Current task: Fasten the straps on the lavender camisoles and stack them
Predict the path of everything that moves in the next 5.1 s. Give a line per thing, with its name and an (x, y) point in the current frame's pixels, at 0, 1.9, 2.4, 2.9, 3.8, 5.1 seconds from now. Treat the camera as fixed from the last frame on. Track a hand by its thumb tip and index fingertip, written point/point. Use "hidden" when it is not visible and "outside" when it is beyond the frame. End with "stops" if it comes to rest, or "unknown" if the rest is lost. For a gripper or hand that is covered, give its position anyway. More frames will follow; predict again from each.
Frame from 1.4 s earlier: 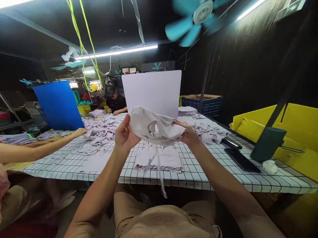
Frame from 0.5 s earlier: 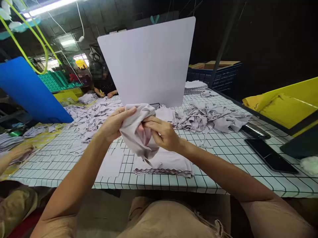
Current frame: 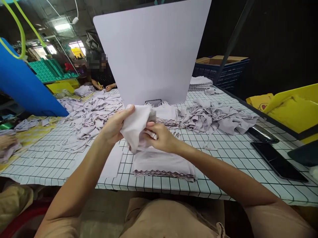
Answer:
lavender camisole: (137, 127) (136, 122) (141, 114) (149, 110) (162, 137) (166, 156)
left hand: (135, 105)/(141, 112) (131, 102)/(129, 109) (132, 103)/(132, 102) (135, 101)/(132, 105) (140, 137)/(140, 137) (149, 151)/(154, 147)
right hand: (143, 134)/(140, 133) (157, 111)/(156, 108) (147, 105)/(149, 105) (169, 96)/(172, 99) (188, 133)/(184, 132) (150, 126)/(152, 129)

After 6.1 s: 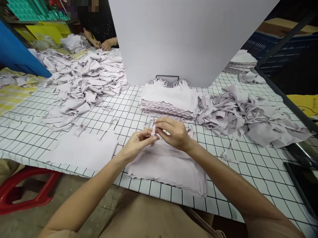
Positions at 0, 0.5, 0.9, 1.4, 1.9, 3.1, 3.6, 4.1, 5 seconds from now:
lavender camisole: (166, 162) (167, 168) (166, 164) (164, 163) (162, 162) (162, 164) (161, 164) (161, 164) (159, 162)
left hand: (157, 137)/(157, 138) (157, 148)/(156, 148) (148, 149)/(147, 144) (149, 147)/(149, 149) (148, 145)/(148, 149) (148, 146)/(148, 151) (148, 146)/(149, 151) (148, 146)/(149, 151) (145, 145)/(149, 148)
right hand: (159, 127)/(155, 131) (157, 144)/(148, 138) (157, 141)/(155, 142) (152, 142)/(150, 146) (150, 144)/(151, 147) (151, 145)/(149, 149) (151, 145)/(149, 149) (152, 146)/(150, 148) (153, 147)/(150, 149)

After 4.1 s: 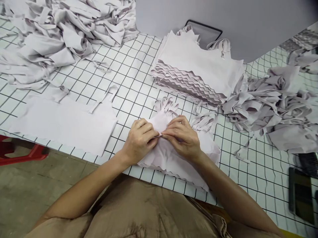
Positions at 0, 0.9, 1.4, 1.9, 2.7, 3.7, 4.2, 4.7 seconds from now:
lavender camisole: (174, 159) (173, 158) (174, 159) (174, 160) (181, 153) (190, 155) (186, 154) (202, 170)
left hand: (158, 132)/(157, 139) (156, 133)/(161, 138) (157, 133)/(161, 138) (158, 135)/(161, 140) (157, 133)/(155, 132) (167, 139)/(180, 128) (219, 126)/(224, 116) (242, 162)/(232, 153)
right hand: (163, 134)/(161, 137) (165, 135)/(162, 139) (165, 136)/(161, 140) (166, 135)/(161, 139) (164, 89)/(174, 102) (228, 138)/(223, 128) (231, 116)/(229, 117) (249, 135)/(241, 136)

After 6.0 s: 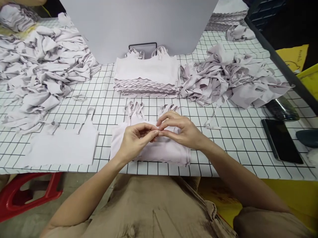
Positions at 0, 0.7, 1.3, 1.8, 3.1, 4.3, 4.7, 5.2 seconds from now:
lavender camisole: (152, 145) (150, 142) (150, 142) (150, 142) (150, 143) (152, 138) (155, 140) (151, 141)
left hand: (161, 131)/(159, 132) (156, 133)/(152, 131) (156, 131)/(154, 135) (155, 132)/(154, 136) (154, 131)/(154, 136) (136, 143)/(140, 130) (145, 148)/(146, 130) (149, 149)/(152, 132)
right hand: (158, 133)/(158, 134) (157, 127)/(156, 130) (156, 129)/(154, 133) (155, 129)/(154, 133) (159, 129)/(160, 136) (176, 128)/(183, 135) (179, 136)/(185, 143) (156, 148)/(157, 133)

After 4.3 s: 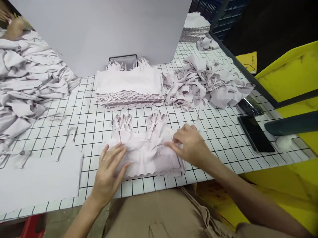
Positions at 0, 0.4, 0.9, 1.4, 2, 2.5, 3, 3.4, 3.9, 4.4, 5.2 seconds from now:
lavender camisole: (144, 153) (147, 155) (143, 155) (142, 153) (140, 156) (138, 146) (110, 15) (127, 73) (124, 78) stops
stack of lavender camisoles: (147, 165) (147, 165) (147, 165) (142, 161) (141, 163) (138, 151) (113, 28) (128, 79) (125, 85) stops
lavender camisole: hidden hidden hidden hidden hidden hidden hidden hidden hidden (198, 96) (248, 78)
left hand: (127, 161)/(130, 148) (138, 164)/(136, 146) (142, 165)/(143, 147) (107, 159)/(99, 150) (115, 155)/(108, 159) (105, 143)/(102, 143) unknown
right hand: (166, 138)/(174, 144) (171, 145)/(177, 152) (149, 163)/(148, 145) (180, 145)/(183, 146) (164, 150)/(172, 147) (172, 133)/(172, 134) (153, 22)/(154, 20) (152, 74)/(153, 72) (133, 82)/(135, 67) (207, 83)/(206, 83) (275, 34)/(268, 36)

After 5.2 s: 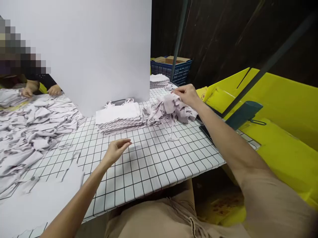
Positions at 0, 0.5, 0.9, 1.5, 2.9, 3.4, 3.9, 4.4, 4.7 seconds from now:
lavender camisole: (172, 106) (146, 132) (134, 155) (135, 151) (137, 134) (134, 142) (131, 137) (117, 124) (118, 132)
left hand: (134, 145)/(134, 142) (140, 148)/(139, 138) (111, 156)/(110, 152) (121, 154)/(122, 159) (135, 146)/(136, 150) (79, 161)/(95, 159) (111, 118)/(111, 127) (89, 116)/(89, 121) (86, 127)/(90, 130)
right hand: (174, 91)/(172, 91) (138, 97)/(136, 101) (150, 132)/(148, 130) (140, 137)/(145, 141) (131, 106)/(120, 105) (155, 114)/(158, 116) (134, 121)/(140, 122) (132, 104)/(142, 109) (135, 107)/(142, 113)

